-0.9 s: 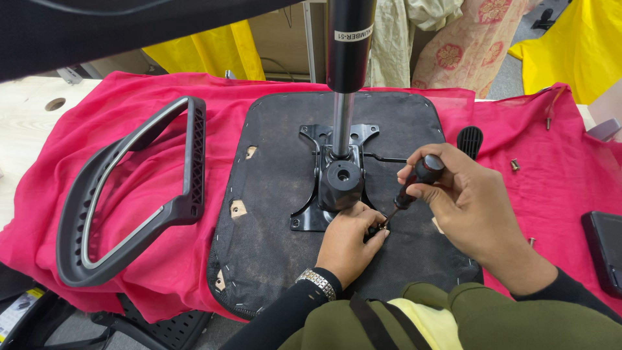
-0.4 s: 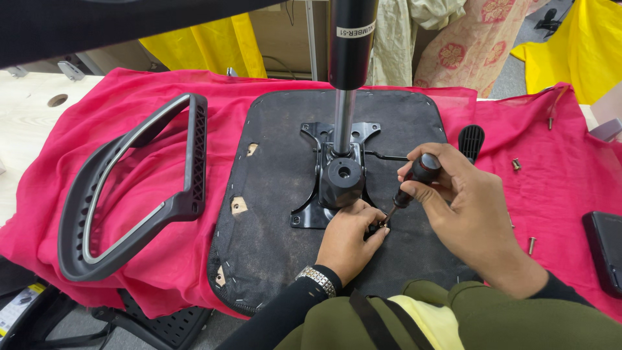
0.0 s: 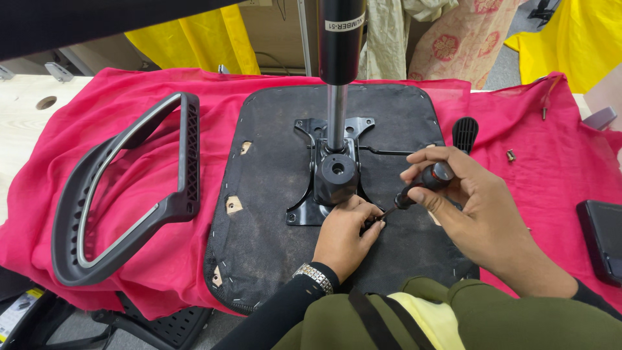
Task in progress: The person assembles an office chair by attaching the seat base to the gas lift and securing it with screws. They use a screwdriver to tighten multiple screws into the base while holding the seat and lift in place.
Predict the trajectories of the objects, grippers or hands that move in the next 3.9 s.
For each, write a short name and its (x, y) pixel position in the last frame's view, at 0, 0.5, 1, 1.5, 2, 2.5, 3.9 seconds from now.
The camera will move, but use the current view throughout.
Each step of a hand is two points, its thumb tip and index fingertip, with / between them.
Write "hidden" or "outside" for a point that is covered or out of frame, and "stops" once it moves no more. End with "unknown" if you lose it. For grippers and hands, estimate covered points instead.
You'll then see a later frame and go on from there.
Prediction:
black and red screwdriver: (416, 190) (406, 183) (410, 186) (406, 191) (453, 192) (435, 206) (413, 201)
right hand: (414, 197)/(410, 164) (403, 180)/(403, 160) (411, 193)/(400, 163) (402, 196)/(403, 169) (453, 193)/(465, 169) (434, 206)/(446, 183) (411, 199)/(419, 177)

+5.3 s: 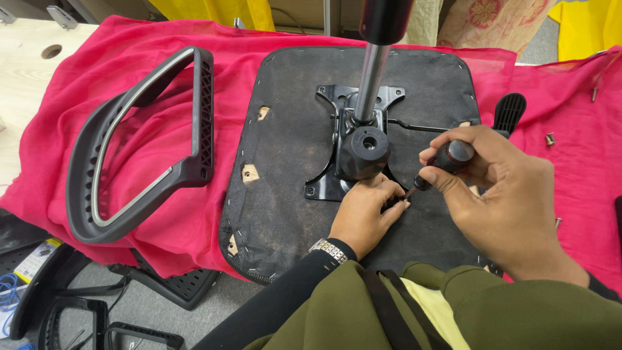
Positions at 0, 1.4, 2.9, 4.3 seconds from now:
black and red screwdriver: (434, 171) (436, 165) (444, 183) (444, 197)
right hand: (426, 171)/(433, 147) (411, 137)/(415, 137) (442, 229)/(440, 208) (533, 189)/(537, 192)

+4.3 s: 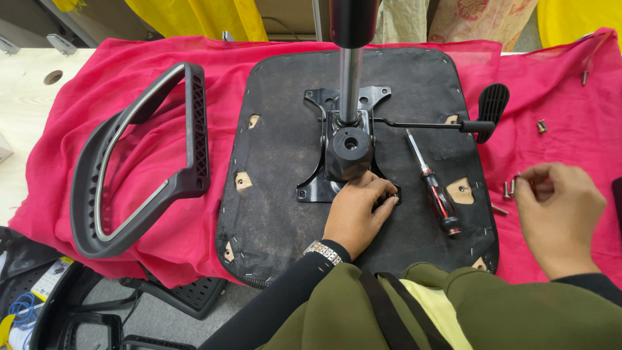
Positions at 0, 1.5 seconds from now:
small metal screw: (517, 176) (387, 94)
right hand: (520, 178)/(525, 180) (391, 89)/(381, 88)

